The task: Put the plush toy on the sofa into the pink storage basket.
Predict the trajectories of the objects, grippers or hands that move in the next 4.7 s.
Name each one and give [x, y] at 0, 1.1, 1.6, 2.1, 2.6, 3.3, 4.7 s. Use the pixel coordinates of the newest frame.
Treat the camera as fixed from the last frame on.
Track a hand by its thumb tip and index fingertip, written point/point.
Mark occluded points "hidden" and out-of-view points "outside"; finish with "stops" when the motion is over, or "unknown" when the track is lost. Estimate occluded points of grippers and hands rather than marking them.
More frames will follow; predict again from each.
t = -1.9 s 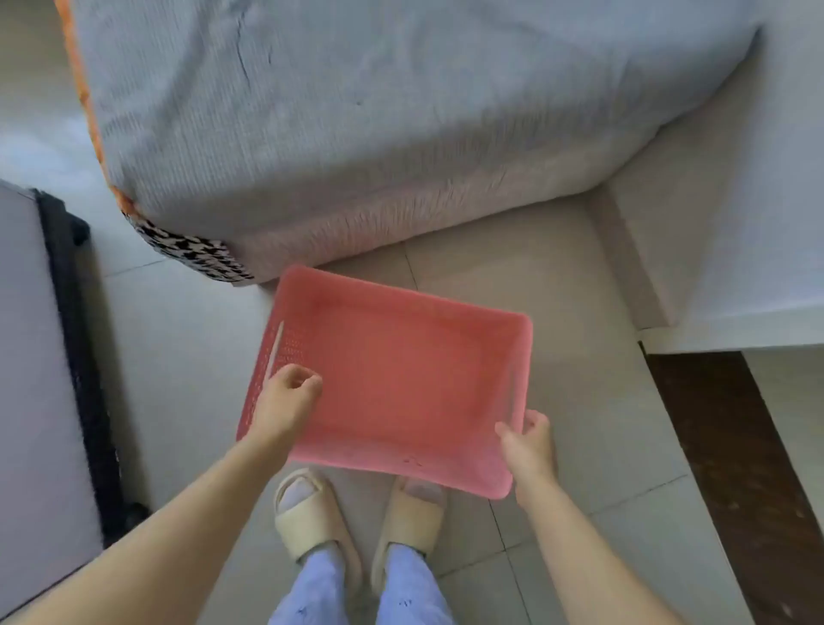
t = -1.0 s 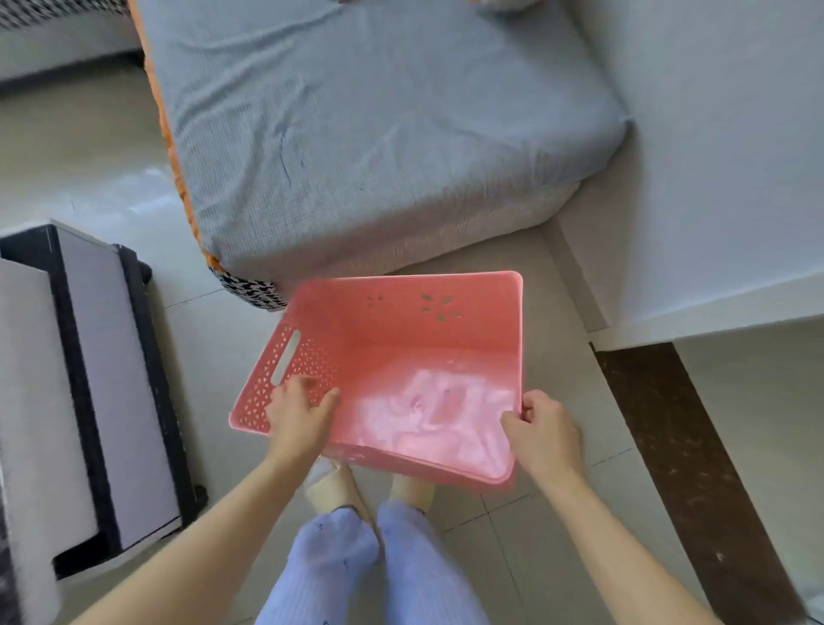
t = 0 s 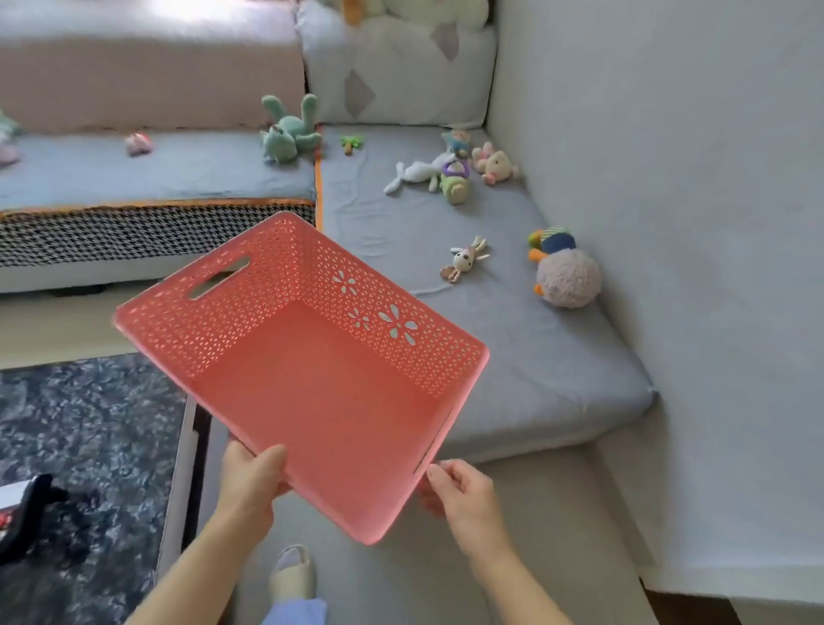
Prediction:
pink storage basket: [309, 374] [313, 173] [353, 139] [381, 171] [387, 183] [400, 177] [475, 198]
small beige bunny doll: [465, 259] [465, 259] [465, 259] [465, 259] [469, 256] [419, 174] [428, 386]
left hand: [281, 458]/[288, 429] [254, 175]/[266, 157] [312, 135]/[322, 123] [345, 159]/[358, 150] [356, 167]/[365, 157] [366, 159]/[376, 148] [441, 177]/[459, 163]
right hand: [425, 469]/[419, 480] [399, 207]/[393, 202] [404, 183]/[399, 169] [455, 217]/[461, 221] [457, 252]/[464, 249] [404, 174]/[413, 166] [536, 270]/[579, 268]

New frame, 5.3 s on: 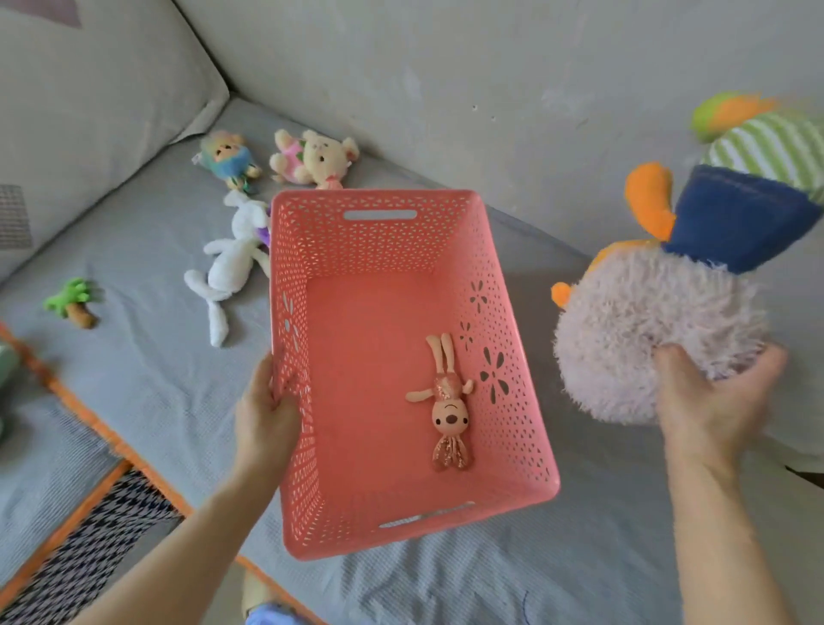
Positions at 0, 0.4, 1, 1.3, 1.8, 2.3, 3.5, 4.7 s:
pink storage basket: [399, 367] [278, 425] outside outside outside outside outside outside
fluffy-maned lion plush: [689, 277] [353, 381] [147, 438] [59, 336] stops
mint green long-legged plush: [6, 367] [6, 367] [6, 367] [6, 367] outside outside outside [43, 248]
small palm tree plush: [72, 303] [72, 303] [72, 303] [72, 303] [72, 303] [72, 303] [72, 303] [44, 304]
left hand: [290, 398]/[300, 345] [143, 456]/[138, 405] outside outside outside outside outside outside
right hand: [668, 341]/[730, 328] [264, 474]/[331, 410] outside outside outside outside outside [37, 325]/[43, 312]

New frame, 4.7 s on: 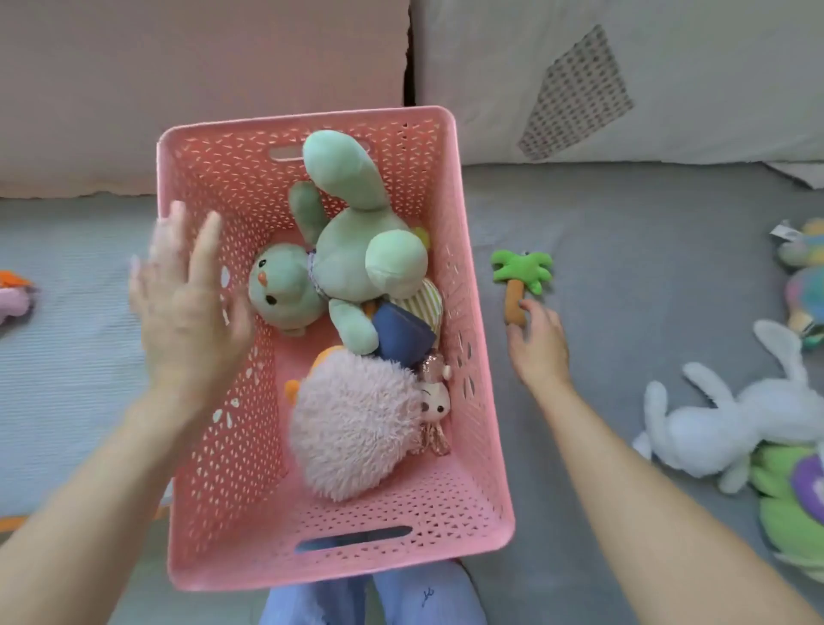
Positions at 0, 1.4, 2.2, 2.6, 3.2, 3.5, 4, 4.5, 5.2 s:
pink storage basket: [332, 354] [569, 333] [646, 327] [627, 318] [619, 313] [645, 312] [780, 363] [639, 315] [666, 326]
small palm tree plush: [520, 281] [671, 295] [671, 295] [671, 295] [671, 295] [671, 295] [671, 295] [671, 295] hidden
white long-eared rabbit plush: [734, 423] [734, 423] [709, 415] outside [574, 363] [745, 432] stops
green plush with purple shell: [794, 503] [794, 503] [794, 503] [794, 503] [794, 503] [794, 503] [783, 473] [748, 476] [611, 271]
left hand: [233, 285]/[210, 222] [488, 291]/[508, 328] [672, 243]/[647, 289] [616, 240]/[594, 264] [619, 248]/[594, 267] [682, 213]/[606, 250] outside/[785, 292] [641, 240]/[625, 250] [622, 229]/[606, 234]
right hand: [514, 326]/[520, 300] outside [702, 428]/[710, 416] outside [579, 405]/[570, 392] outside/[797, 437] outside [803, 484]/outside [720, 274]/[811, 258]

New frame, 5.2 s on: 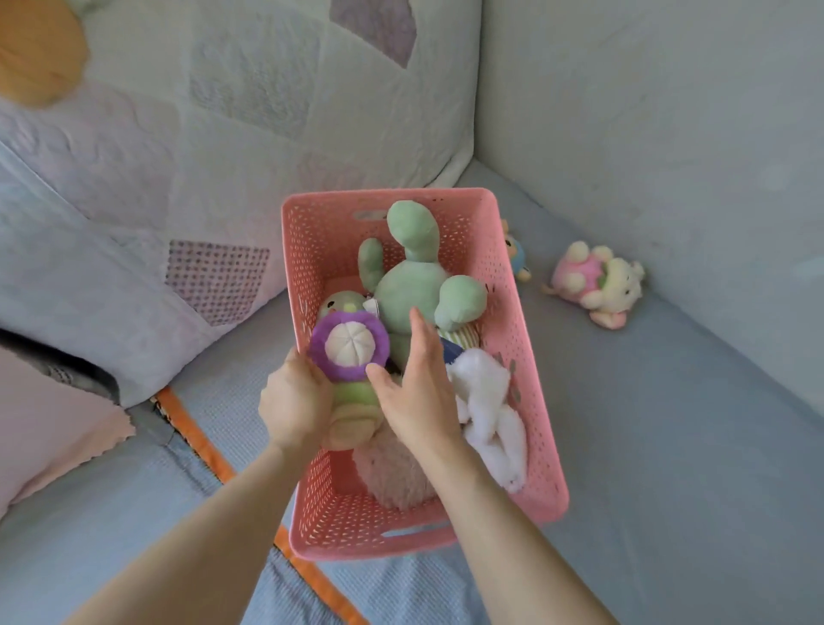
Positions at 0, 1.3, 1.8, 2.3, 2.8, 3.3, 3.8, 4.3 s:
pink storage basket: [415, 374] [415, 375] [434, 388] [418, 391] [419, 383] [440, 390] [450, 433] [449, 430]
green plush with purple shell: [349, 367] [359, 407] stops
rainbow plush doll: [514, 254] [526, 241] [383, 338] [374, 364] stops
cream bunny plush in pink outfit: [597, 282] [597, 282] [597, 282] [597, 282] [610, 280] [631, 230] [462, 542] [460, 548]
left hand: [305, 362]/[305, 365] [319, 361]/[322, 368] [324, 402]/[330, 412] [338, 395]/[337, 419] [332, 396]/[332, 415] [337, 415]/[349, 425] [347, 507]/[360, 529] [354, 525]/[368, 521]
right hand: [371, 361]/[416, 304] [525, 256]/[546, 229] [425, 362]/[435, 292] [563, 274]/[565, 239] [574, 290]/[565, 280] [666, 233]/[654, 222] [491, 490]/[471, 498] [425, 542]/[398, 480]

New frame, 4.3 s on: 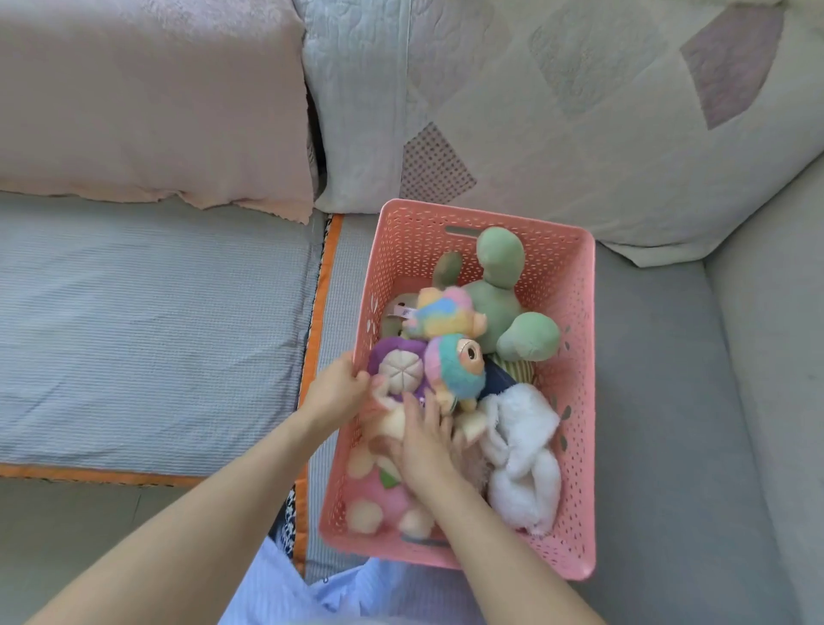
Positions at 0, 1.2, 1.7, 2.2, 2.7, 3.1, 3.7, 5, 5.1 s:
pink storage basket: [470, 387] outside outside outside outside outside outside outside outside
cream bunny plush in pink outfit: [397, 470] outside stops
left hand: [359, 370]/[368, 377] outside outside outside outside outside outside outside outside
right hand: [382, 433]/[405, 386] [69, 361]/[75, 363] outside outside outside outside outside outside outside

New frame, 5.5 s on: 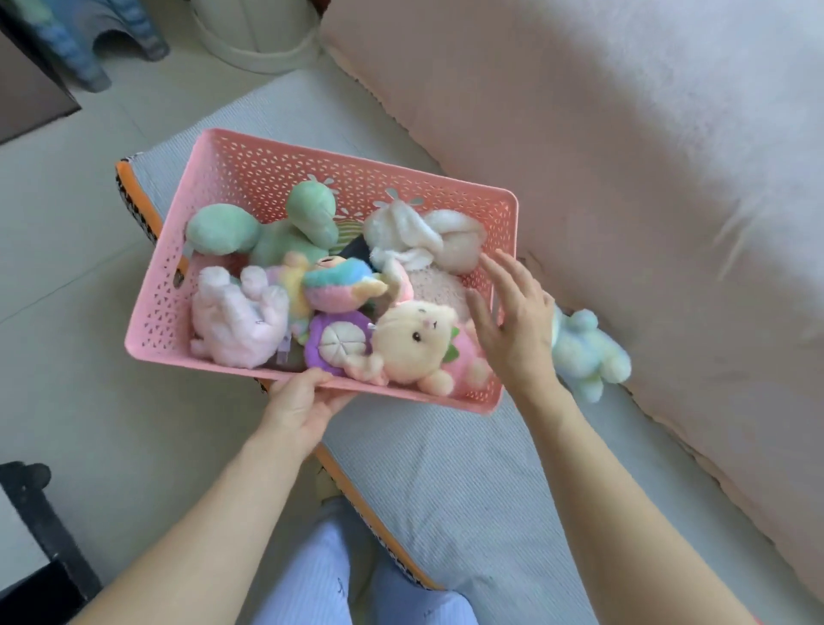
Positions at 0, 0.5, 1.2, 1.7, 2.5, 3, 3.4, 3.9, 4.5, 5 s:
pink storage basket: [335, 273] [341, 279] [349, 286] [338, 291] [326, 275] [325, 262] [330, 271] [449, 397] [682, 548] [678, 553]
pastel blue-green dinosaur plush: [588, 353] [549, 332] [593, 300] [318, 177] [339, 212] [343, 235] [321, 243] stops
right hand: [469, 288]/[478, 255] [569, 367]/[607, 320] [616, 356]/[622, 350] [356, 224]/[330, 182] [297, 248]/[275, 229] [269, 207]/[257, 178] [362, 219]/[395, 159] [747, 565]/[801, 531] outside outside

